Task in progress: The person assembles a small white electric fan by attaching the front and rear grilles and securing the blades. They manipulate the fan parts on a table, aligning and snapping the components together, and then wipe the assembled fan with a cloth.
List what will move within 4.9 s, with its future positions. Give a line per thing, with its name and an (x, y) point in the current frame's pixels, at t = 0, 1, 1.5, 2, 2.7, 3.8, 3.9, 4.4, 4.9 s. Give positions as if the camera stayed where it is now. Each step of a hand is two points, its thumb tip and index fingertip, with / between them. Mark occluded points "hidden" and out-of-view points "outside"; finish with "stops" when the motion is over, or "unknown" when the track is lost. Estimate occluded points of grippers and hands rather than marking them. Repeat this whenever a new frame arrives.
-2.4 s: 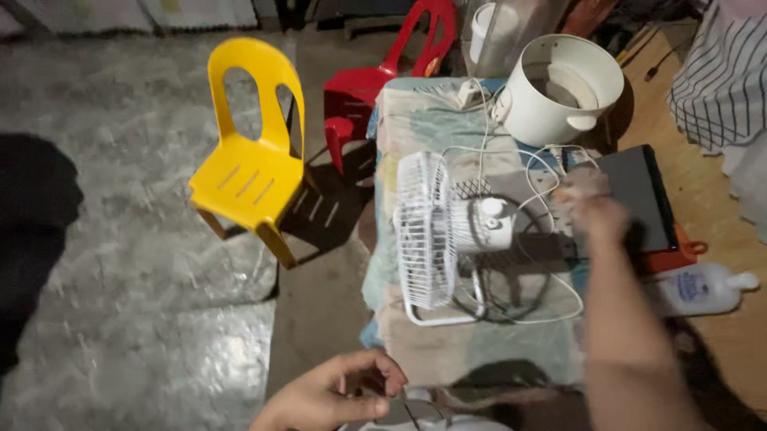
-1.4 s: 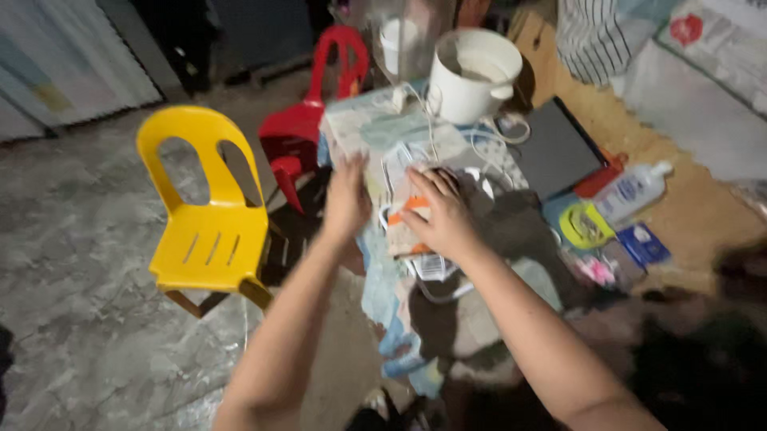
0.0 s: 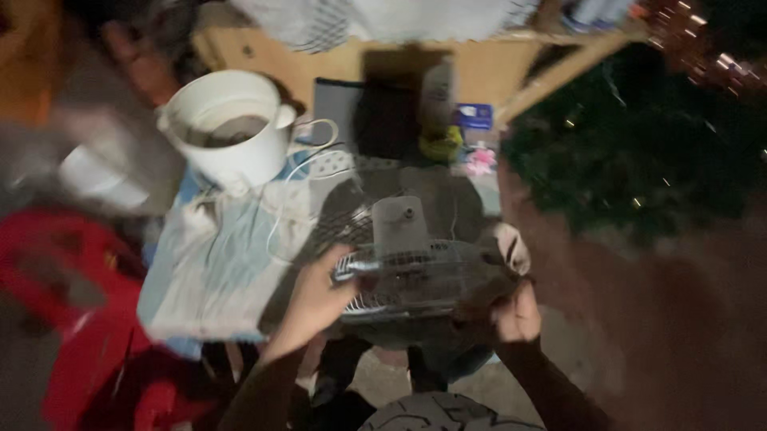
small white electric fan: (401, 269) (331, 261) (332, 269) (326, 263) (342, 265) (326, 242) (333, 243) stops
beige cloth with orange stripe: (501, 273) (372, 291) (375, 271) (398, 266) (321, 315) (406, 300) (434, 289) (350, 306) (371, 300)
left hand: (368, 280)/(353, 249) (335, 278)/(343, 248) (331, 265)/(339, 246) (322, 261)/(337, 241) (326, 264)/(341, 247) (318, 269)/(332, 236) (321, 268)/(335, 233) (326, 261)/(343, 231) (321, 261)/(338, 234)
right hand: (503, 293)/(492, 278) (367, 260)/(390, 240) (353, 234)/(398, 226) (401, 254)/(428, 238) (316, 307)/(349, 305) (448, 271)/(452, 256) (457, 265)/(458, 260) (356, 306)/(383, 301) (353, 301)/(359, 286)

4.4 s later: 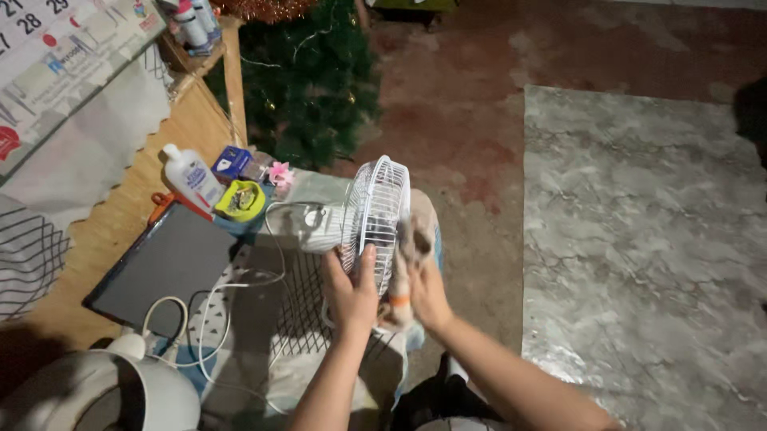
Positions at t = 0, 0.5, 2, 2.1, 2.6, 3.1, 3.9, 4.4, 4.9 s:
small white electric fan: (369, 227) (367, 230) (364, 237) (363, 237) (353, 251) (370, 243) (357, 251) (357, 251) (379, 249)
beige cloth with orange stripe: (405, 273) (420, 218) (410, 325) (414, 281) (396, 184) (400, 326) (370, 301) (264, 299) (369, 200)
left hand: (372, 253)/(340, 241) (371, 259)/(342, 246) (373, 260)/(342, 250) (374, 261)/(340, 249) (374, 267)/(344, 257) (352, 277)/(343, 254) (323, 314)/(310, 312) (269, 242)/(264, 234) (367, 189)/(386, 180)
right hand: (409, 264)/(408, 240) (418, 235)/(402, 233) (409, 286)/(400, 296) (416, 272)/(410, 273) (395, 213)/(392, 201) (416, 340)/(407, 322) (418, 299)/(425, 285) (409, 237)/(413, 207) (393, 225)/(405, 190)

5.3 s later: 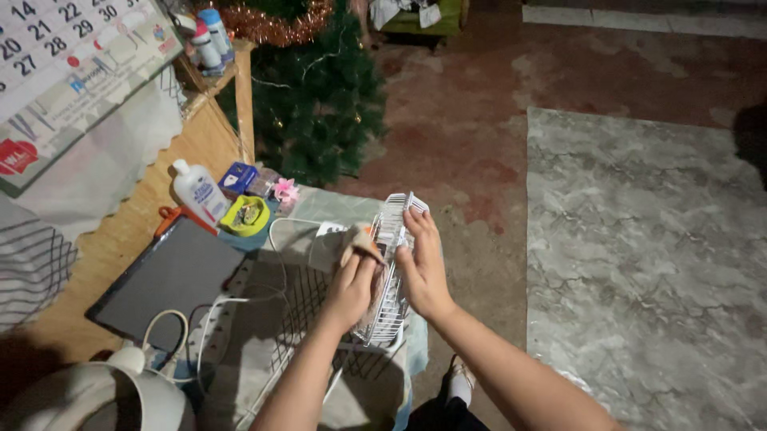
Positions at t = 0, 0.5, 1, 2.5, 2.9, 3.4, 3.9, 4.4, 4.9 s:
small white electric fan: (386, 266) (379, 276) (372, 272) (354, 264) (353, 261) (360, 246) (355, 249) (354, 258) (358, 261)
beige cloth with orange stripe: (362, 249) (381, 211) (347, 282) (361, 332) (353, 329) (384, 324) (373, 340) (271, 303) (349, 209)
left hand: (373, 251)/(377, 237) (380, 200)/(396, 196) (358, 314)/(358, 308) (351, 299)/(377, 289) (340, 312)/(362, 301) (355, 254)/(376, 253) (363, 295)/(379, 303) (313, 310)/(321, 305) (349, 229)/(346, 228)

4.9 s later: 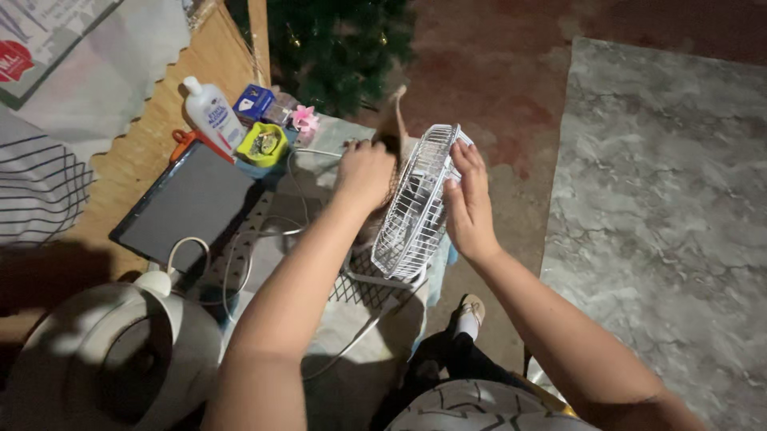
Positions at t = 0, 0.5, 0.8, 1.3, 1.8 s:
beige cloth with orange stripe: (389, 144) (380, 200) (398, 160) (291, 225) (346, 211)
left hand: (388, 166)/(384, 165) (395, 172)/(387, 175) (379, 199)/(381, 185) (265, 227)/(276, 207) (346, 151)/(346, 144)

